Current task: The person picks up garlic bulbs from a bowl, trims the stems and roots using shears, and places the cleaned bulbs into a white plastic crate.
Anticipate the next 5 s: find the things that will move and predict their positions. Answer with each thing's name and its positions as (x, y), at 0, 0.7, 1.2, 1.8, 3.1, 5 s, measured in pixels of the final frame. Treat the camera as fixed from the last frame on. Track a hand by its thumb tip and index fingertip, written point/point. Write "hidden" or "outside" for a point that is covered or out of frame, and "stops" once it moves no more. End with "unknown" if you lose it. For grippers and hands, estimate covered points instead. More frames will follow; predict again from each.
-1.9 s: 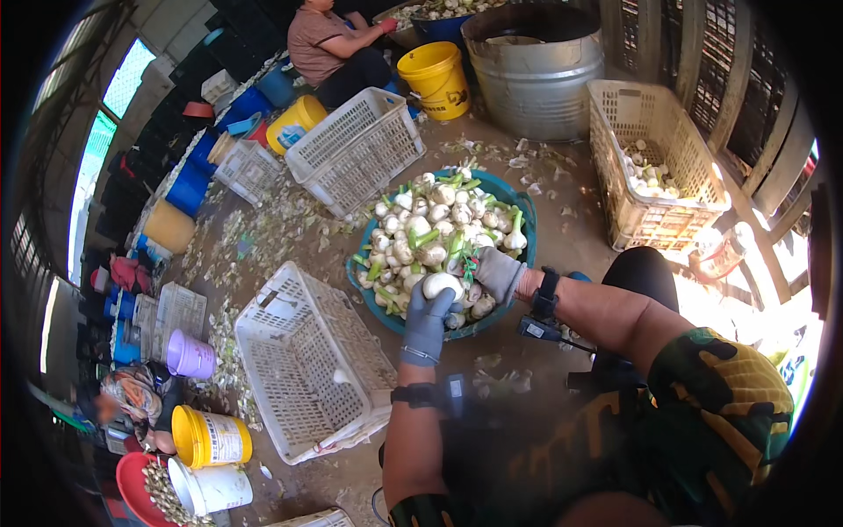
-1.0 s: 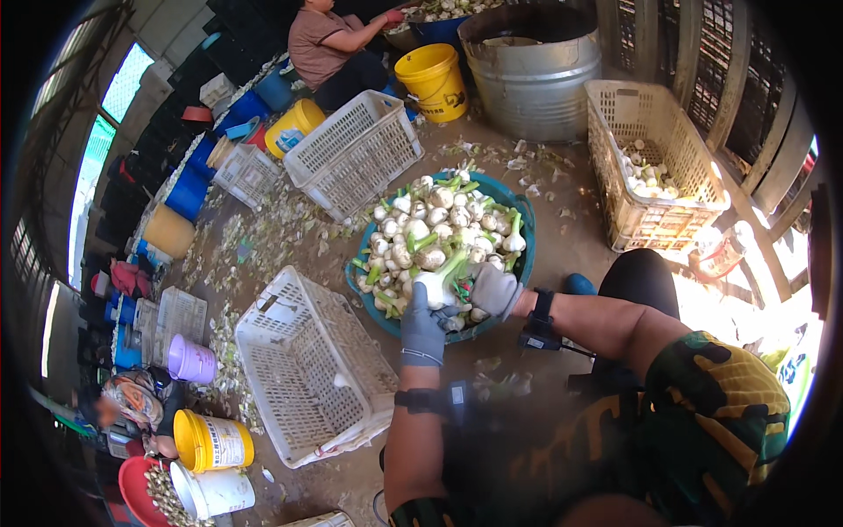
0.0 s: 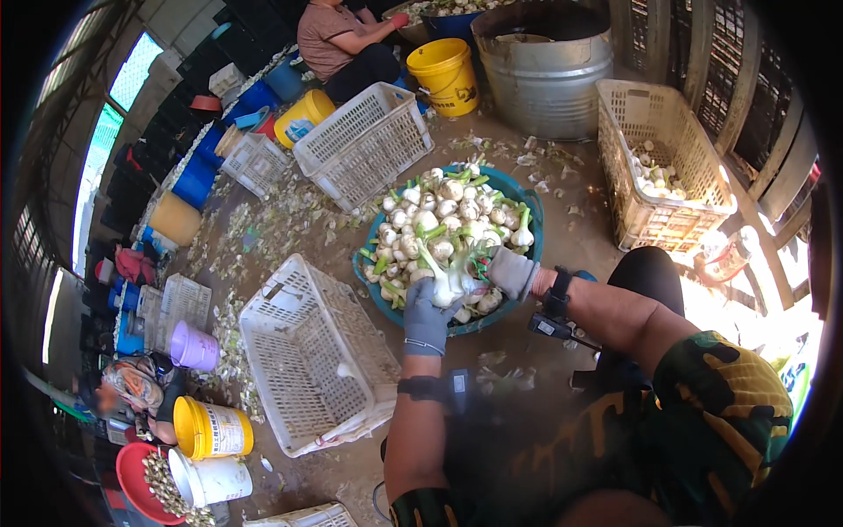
green-handled shears: (479, 266) (497, 330) (492, 316) (484, 298) (478, 227) (475, 309)
garlic bulb with green stem: (445, 290) (456, 297) (413, 286) (439, 287) (323, 300) (325, 365)
left hand: (445, 285)/(441, 279) (445, 284)/(444, 274) (411, 280)/(406, 279) (454, 292)/(436, 277) (321, 318)/(326, 308) (420, 284)/(422, 268)
right hand: (486, 289)/(496, 274) (510, 338)/(513, 332) (516, 339)/(511, 325) (486, 307)/(484, 306) (483, 227)/(481, 218) (488, 320)/(487, 311)

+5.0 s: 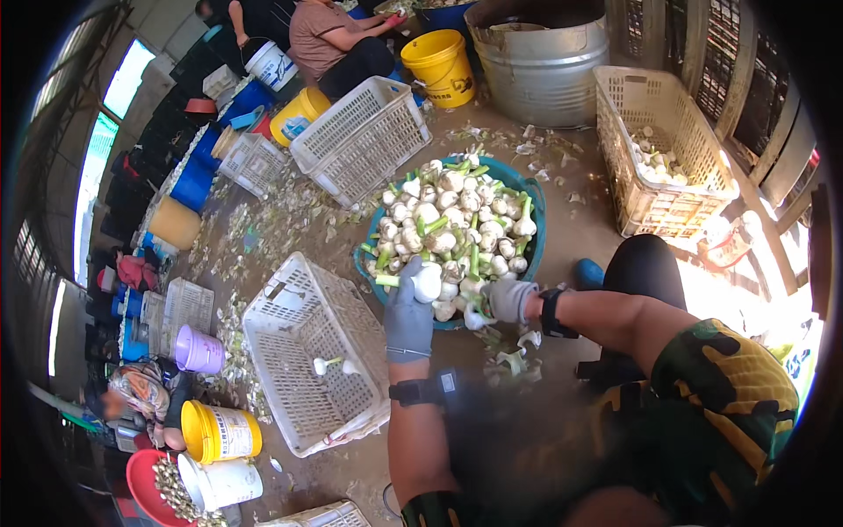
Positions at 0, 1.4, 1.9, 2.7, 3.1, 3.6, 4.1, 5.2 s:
green-handled shears: (479, 302) (485, 248) (479, 253) (469, 263) (471, 271) (463, 266) (468, 264) (475, 280)
garlic bulb with green stem: (425, 282) (314, 311) (315, 350) stops
garlic bulb with green stem: hidden hidden hidden (453, 291) (447, 288) (434, 278) (439, 279) (441, 277)
left hand: (423, 278)/(424, 261) (297, 315)/(312, 294) (386, 278)/(390, 274) (472, 289)/(447, 270) (435, 274)/(440, 273) (423, 269)/(439, 271) (424, 270)/(443, 272) (427, 277)/(432, 264)
right hand: (492, 312)/(491, 303) (483, 252)/(491, 252) (484, 264)/(487, 261) (484, 278)/(478, 268) (488, 285)/(489, 275) (466, 282)/(473, 271) (469, 284)/(477, 275) (471, 284)/(466, 275)

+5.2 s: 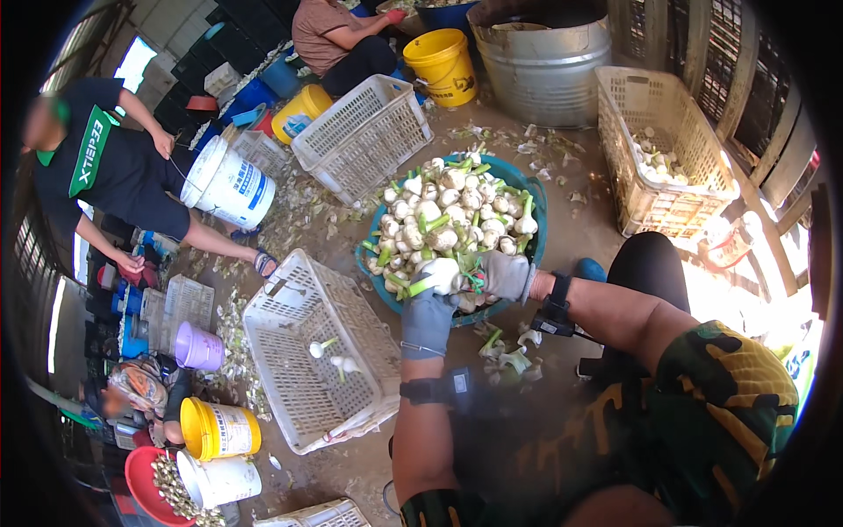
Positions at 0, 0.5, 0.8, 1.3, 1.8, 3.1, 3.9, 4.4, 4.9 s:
green-handled shears: (474, 278) (486, 281) (476, 278) (488, 267) (475, 273) hidden hidden (451, 260) (453, 262)
garlic bulb with green stem: (440, 275) (448, 282) (444, 280) (450, 279) (443, 284) (395, 286) (347, 391) stops
left hand: (427, 275)/(432, 262) (430, 272)/(442, 266) (424, 272)/(438, 266) (440, 277)/(443, 260) (438, 278)/(440, 264) (383, 283)/(387, 269) (381, 285)/(384, 284) (431, 283)/(406, 267) (455, 287)/(419, 262)
right hand: (470, 282)/(466, 273) (490, 277)/(490, 271) (471, 286)/(466, 273) (490, 273)/(486, 263) (479, 275)/(473, 261) (499, 331)/(492, 322) (437, 272)/(424, 258) (441, 275)/(434, 266) (467, 283)/(464, 273)

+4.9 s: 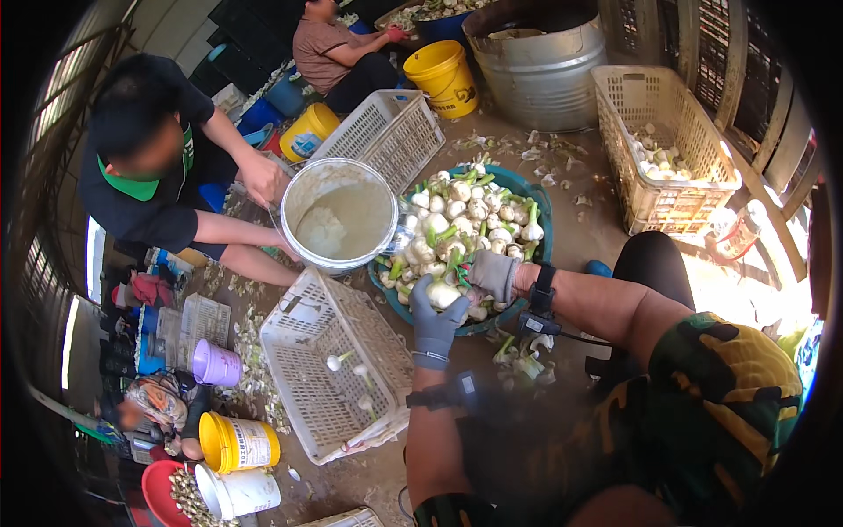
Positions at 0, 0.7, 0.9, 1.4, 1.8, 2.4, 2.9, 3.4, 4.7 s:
garlic bulb with green stem: (443, 292) (433, 287) (432, 284) (439, 301) (430, 299) (451, 297) (456, 306) (421, 294) (343, 338)
left hand: (464, 297)/(429, 274) (415, 283)/(435, 275) (420, 282)/(433, 276) (441, 287)/(426, 284) (425, 296)/(423, 285) (460, 289)/(444, 281) (444, 290)/(449, 278) (419, 289)/(414, 278) (333, 334)/(341, 320)
right hand: (476, 292)/(473, 283) (492, 292)/(484, 284) (482, 291)/(478, 283) (486, 300)/(486, 290) (490, 284)/(485, 273) (478, 286)/(478, 281) (470, 285)/(474, 286) (514, 325)/(514, 318) (463, 344)/(460, 339)

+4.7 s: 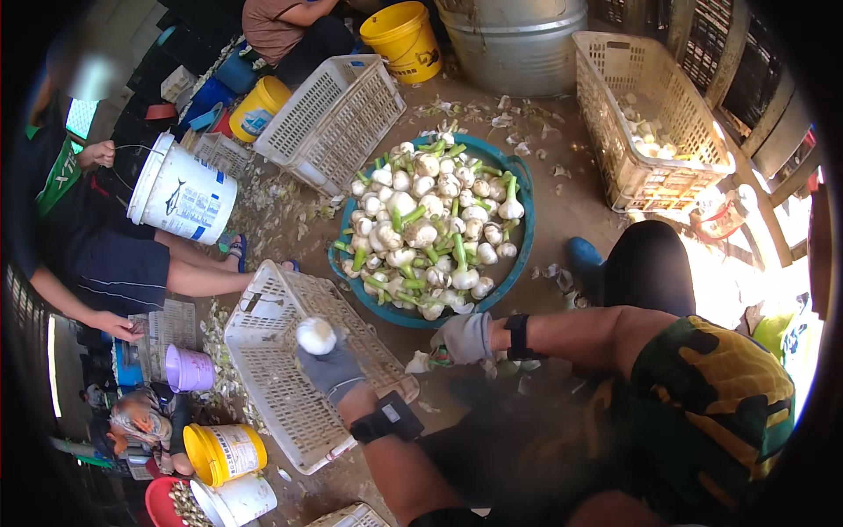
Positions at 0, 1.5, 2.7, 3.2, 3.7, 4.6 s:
green-handled shears: hidden (466, 289) hidden hidden hidden (436, 284)
garlic bulb with green stem: (315, 336) (333, 361) stops
garlic bulb with green stem: (465, 277) (439, 309) (415, 300) (396, 318) (313, 342) (342, 397)
left hand: (304, 336)/(311, 319) (429, 311)/(445, 302) (430, 301)/(416, 283) (405, 315)/(394, 303) (302, 345)/(310, 330) (441, 309)/(408, 289)
right hand: (449, 339)/(444, 334) (483, 306)/(484, 295) (510, 338)/(498, 319) (464, 351)/(455, 347) (478, 326)/(476, 318) (442, 293)/(437, 285)

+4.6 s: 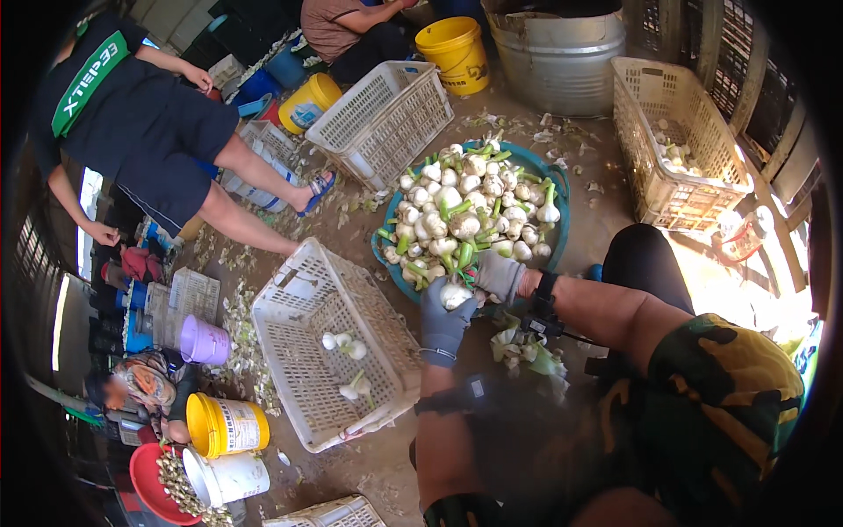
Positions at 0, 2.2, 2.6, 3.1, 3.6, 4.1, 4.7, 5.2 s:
green-handled shears: (469, 275) (481, 287) (482, 305) (473, 300) (486, 274) (502, 243) (482, 261) (485, 267)
garlic bulb with green stem: (456, 295) (437, 282) (435, 287) (327, 305) (350, 368) stops
large garlic bulb with green stem: hidden hidden hidden hidden hidden (461, 260) (453, 278) (445, 268)
left hand: (473, 297)/(444, 275) (412, 280)/(424, 270) (407, 281)/(413, 276) (329, 305)/(346, 285) (379, 281)/(386, 278) (481, 276)/(440, 243) (466, 283)/(437, 265) (436, 276)/(418, 270)
right hand: (474, 284)/(470, 276) (477, 295)/(464, 287) (480, 315)/(468, 297) (470, 300)/(475, 295) (461, 258)/(470, 256) (485, 264)/(481, 246) (491, 281)/(484, 266) (486, 282)/(493, 271)

